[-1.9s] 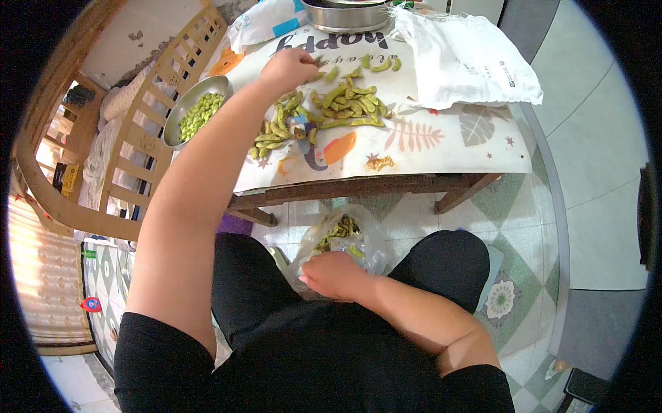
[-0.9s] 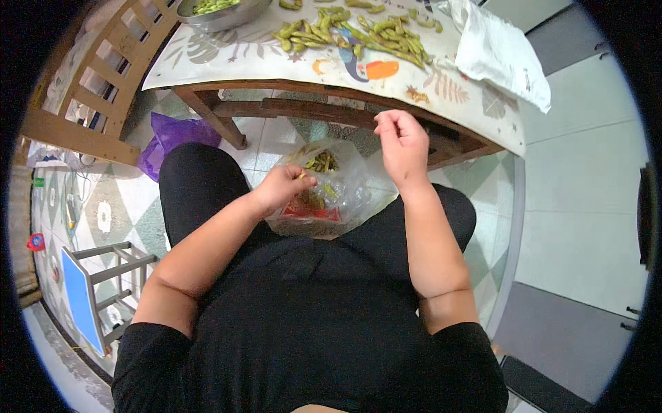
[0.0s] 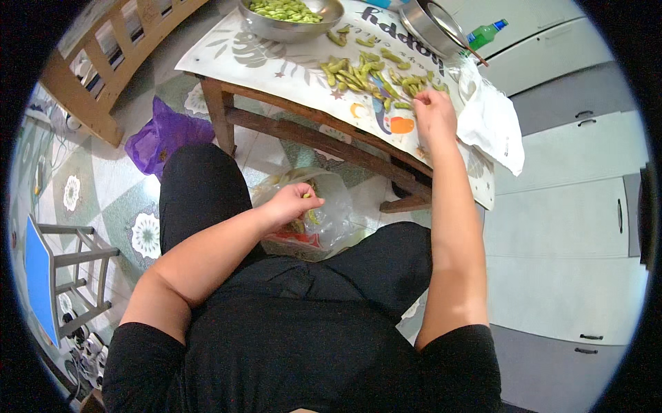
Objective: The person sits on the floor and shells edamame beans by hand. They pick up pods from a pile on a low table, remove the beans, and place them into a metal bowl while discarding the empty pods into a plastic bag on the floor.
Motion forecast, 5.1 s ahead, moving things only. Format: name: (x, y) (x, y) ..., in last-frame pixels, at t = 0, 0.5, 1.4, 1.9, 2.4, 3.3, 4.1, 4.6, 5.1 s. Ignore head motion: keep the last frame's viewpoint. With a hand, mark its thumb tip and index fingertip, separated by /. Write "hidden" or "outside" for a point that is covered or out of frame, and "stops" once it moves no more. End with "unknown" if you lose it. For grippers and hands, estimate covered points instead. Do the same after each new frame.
green edamame pod: (417, 95) (319, 207) (324, 205) (329, 207) (325, 202) (319, 203) (331, 193) hidden hidden
green edamame pod: (307, 195) hidden hidden hidden hidden hidden (309, 211) (308, 207) (320, 210)
left hand: (321, 198)/(316, 205) (315, 198)/(323, 196) (316, 192)/(317, 197) (322, 208)/(329, 196) (318, 198)/(320, 190) (317, 204)/(317, 207) (310, 197)/(321, 199) (304, 188)/(325, 196) (316, 200)/(321, 197)
right hand: (418, 101)/(422, 96) (326, 216)/(323, 215) (329, 200)/(320, 208) (333, 203)/(325, 207) (332, 199)/(323, 205) (326, 204)/(325, 197) (336, 195)/(334, 188) (321, 214)/(317, 203) (326, 206)/(320, 209)

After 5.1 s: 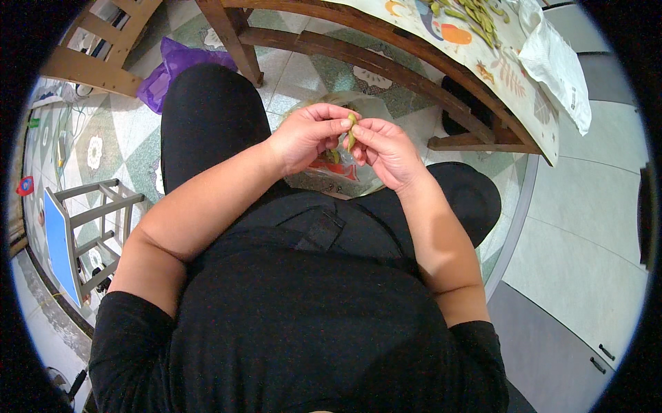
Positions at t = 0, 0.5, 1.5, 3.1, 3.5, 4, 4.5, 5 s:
green edamame pod: hidden hidden hidden (350, 137) (348, 132) (349, 130) (348, 130) (354, 120)
left hand: (345, 120)/(353, 117) (347, 123)/(347, 124) (338, 114)/(345, 111) (349, 126)/(358, 124) (345, 142)/(346, 136) (342, 117)/(351, 124) (343, 121)/(347, 124) (345, 122)/(350, 120)
right hand: (358, 127)/(351, 131) (356, 129)/(347, 137) (362, 121)/(353, 128) (356, 127)/(348, 133) (349, 137)/(343, 139) (357, 126)/(350, 133) (352, 132)/(353, 134) (360, 118)/(357, 131)

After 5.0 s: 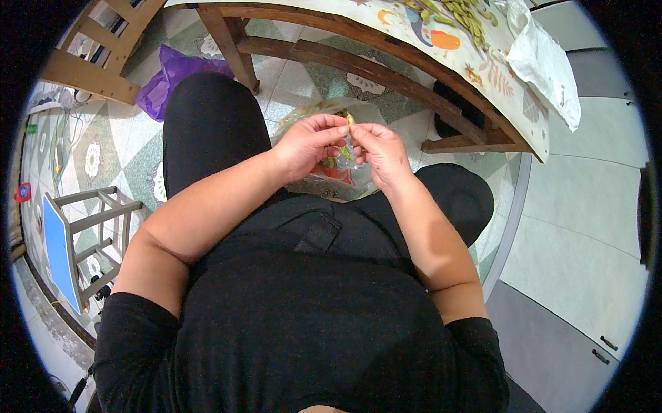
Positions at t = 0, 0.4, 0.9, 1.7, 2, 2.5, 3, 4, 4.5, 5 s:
green edamame pod: (425, 14) (425, 14) (425, 14) (425, 14) (425, 14) (425, 14) (425, 14) (425, 14) (423, 12) (369, 95)
left hand: (341, 127)/(346, 125) (336, 123)/(339, 126) (337, 125)/(333, 129) (341, 125)/(342, 124) (345, 131)/(342, 134) (342, 131)/(344, 134) (337, 131)/(341, 131) (329, 117)/(332, 131) (330, 123)/(339, 122) (337, 115)/(348, 112)
right hand: (356, 123)/(352, 136) (349, 130)/(345, 136) (345, 135)/(341, 141) (349, 131)/(347, 132) (351, 129)/(348, 131) (352, 129)/(348, 130) (348, 127)/(342, 126) (383, 112)/(384, 110) (427, 19)/(437, 24) (378, 103)/(373, 99)

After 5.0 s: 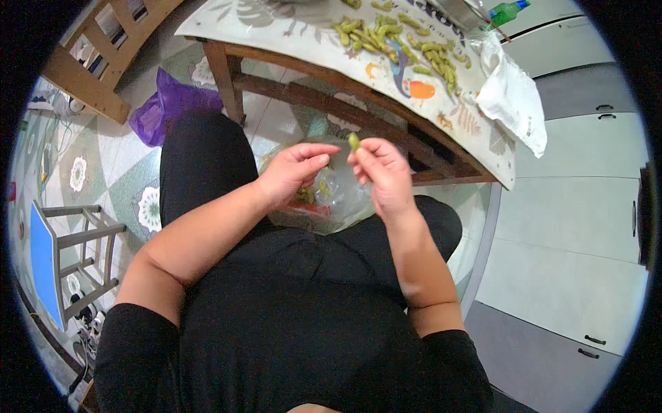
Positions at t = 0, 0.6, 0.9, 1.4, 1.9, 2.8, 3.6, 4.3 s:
green edamame pod: (355, 144) (330, 174) (328, 180) (328, 174) (322, 178) hidden hidden hidden
green edamame pod: (422, 70) (422, 70) (422, 70) (422, 70) (422, 70) (422, 70) (423, 78) (331, 182)
left hand: (325, 158)/(334, 155) (327, 168)/(328, 168) (325, 169)/(325, 171) (320, 163)/(323, 167) (321, 165)/(326, 171) (325, 172)/(331, 173) (323, 164)/(332, 166) (329, 163)/(334, 169)
right hand: (362, 149)/(358, 145) (333, 174)/(326, 175) (334, 174)/(325, 183) (333, 171)/(326, 178) (327, 181)/(329, 182) (368, 152)/(376, 159) (417, 90)/(416, 88) (331, 174)/(326, 182)

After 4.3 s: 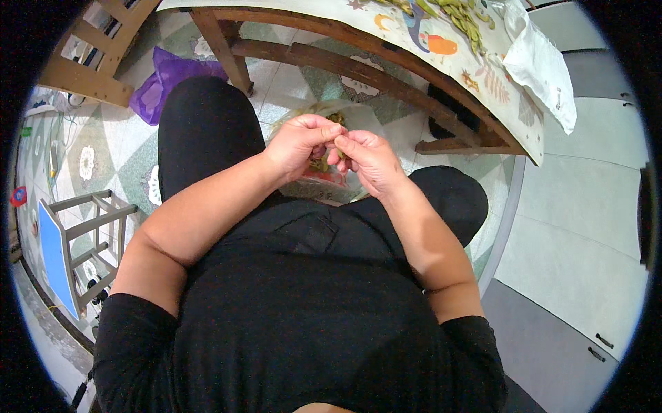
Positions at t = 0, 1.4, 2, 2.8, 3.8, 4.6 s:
green edamame pod: (340, 148) (343, 144) (344, 142) (341, 139) (337, 125) (337, 126)
left hand: (338, 127)/(344, 134) (333, 130)/(338, 130) (341, 140)/(350, 135) (332, 127)/(339, 128) (332, 130)/(336, 130) (330, 129)/(329, 137)

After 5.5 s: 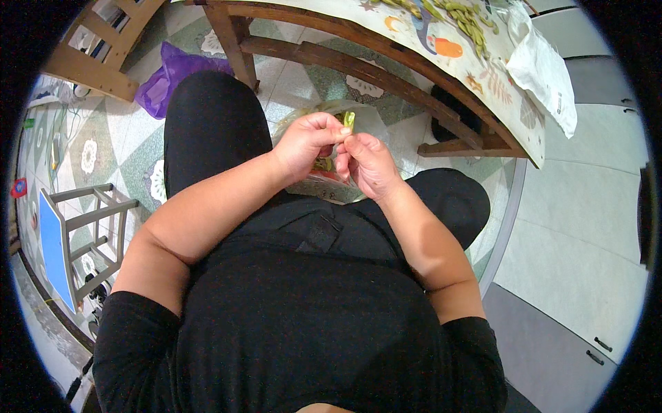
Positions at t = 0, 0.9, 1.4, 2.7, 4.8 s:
green edamame pod: (349, 124) (349, 121) (346, 141) hidden hidden
left hand: (341, 127)/(338, 136) (338, 125)/(338, 134) (339, 140)/(340, 143) (302, 45)/(323, 46) (340, 103)/(348, 100)
right hand: (351, 137)/(341, 150) (353, 131)/(338, 148) (339, 159)/(347, 161) (353, 128)/(353, 144) (392, 118)/(403, 93)

